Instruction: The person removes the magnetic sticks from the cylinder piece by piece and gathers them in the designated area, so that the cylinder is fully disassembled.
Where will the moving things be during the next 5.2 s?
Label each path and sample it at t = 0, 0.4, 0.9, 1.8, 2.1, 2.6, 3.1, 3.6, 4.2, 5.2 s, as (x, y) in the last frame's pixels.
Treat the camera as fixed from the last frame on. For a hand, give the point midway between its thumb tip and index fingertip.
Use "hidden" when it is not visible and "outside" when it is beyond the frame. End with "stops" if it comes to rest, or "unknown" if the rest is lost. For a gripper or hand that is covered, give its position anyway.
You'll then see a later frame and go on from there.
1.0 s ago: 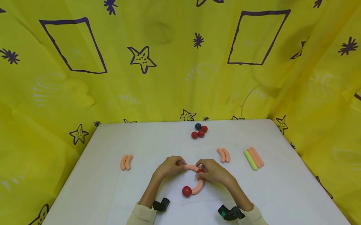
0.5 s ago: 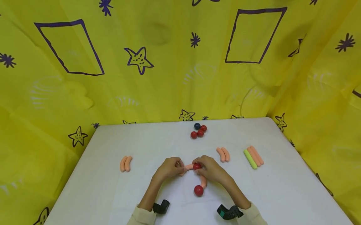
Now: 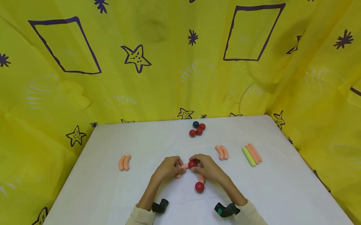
curved peach magnetic stick: (182, 169) (182, 170) (181, 170) (178, 179) (178, 179) (179, 179) (180, 184) (185, 190) (185, 191) (181, 192)
curved peach magnetic stick: (201, 177) (201, 177) (201, 177) (195, 170) (195, 169) (192, 164) (189, 164) (184, 167) stops
red magnetic ball: (200, 187) (200, 187) (199, 186) (202, 184) (202, 183) (201, 170) (199, 167) (196, 166) (195, 165) (199, 151)
red magnetic ball: (193, 164) (192, 164) (191, 165) (187, 167) (186, 167) (180, 165) (177, 166) (177, 178) stops
right hand: (193, 166) (193, 165) (193, 165) (192, 168) (193, 168) (198, 170) (198, 168) (195, 169) (194, 167) (200, 151)

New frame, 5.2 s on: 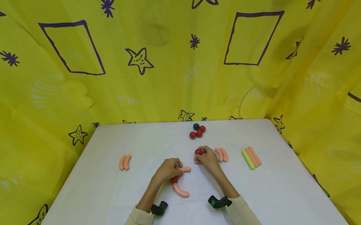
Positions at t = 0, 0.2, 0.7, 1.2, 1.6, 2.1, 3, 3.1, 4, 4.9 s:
curved peach magnetic stick: (180, 193) (180, 192) (180, 192) (180, 192) (180, 192) (179, 192) (176, 187) (175, 185) (173, 183) (172, 182)
red magnetic ball: (199, 153) (198, 148) (198, 141) (197, 139) (196, 139) (198, 142) stops
red magnetic ball: (174, 179) (174, 179) (174, 179) (174, 179) (173, 180) (174, 179) (175, 172) (176, 170) stops
left hand: (185, 173) (185, 173) (184, 173) (182, 175) (179, 179) (177, 181) (179, 175) (180, 173) (181, 172) (182, 171)
right hand: (199, 153) (199, 148) (199, 141) (200, 139) (201, 140) (202, 142) (196, 153) (194, 157) (184, 168) (185, 169)

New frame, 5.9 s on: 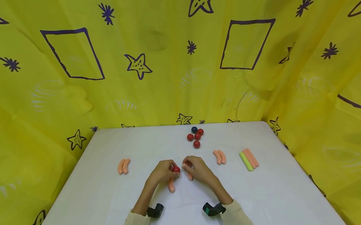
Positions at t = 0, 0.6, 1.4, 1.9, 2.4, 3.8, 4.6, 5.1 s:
curved peach magnetic stick: (171, 184) (171, 183) (172, 183) (173, 183) (172, 183) (173, 183) (173, 183) (172, 174)
curved peach magnetic stick: (188, 173) (197, 158) (229, 151) (228, 155) stops
left hand: (180, 173) (180, 173) (181, 173) (181, 172) (181, 172) (177, 177) (176, 182) (178, 173)
right hand: (185, 166) (195, 152) (230, 146) (230, 150) (228, 151) (185, 166) (181, 172) (184, 170)

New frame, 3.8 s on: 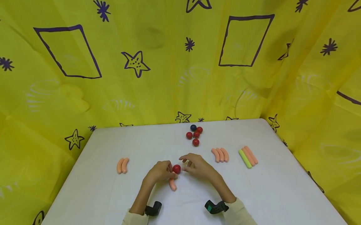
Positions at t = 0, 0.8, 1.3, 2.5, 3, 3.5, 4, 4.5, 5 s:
curved peach magnetic stick: (172, 182) (172, 182) (171, 173) (171, 173) (169, 171) (166, 169) stops
red magnetic ball: (177, 169) (179, 170) (182, 167) (185, 165) (193, 156) (197, 153) (198, 149) (196, 145) (195, 142)
left hand: (176, 176) (176, 181) (177, 172) (178, 171) (175, 169) (170, 166) stops
right hand: (184, 165) (181, 171) (183, 169) (184, 166) (194, 157) (198, 153) (200, 148) (198, 144) (198, 142)

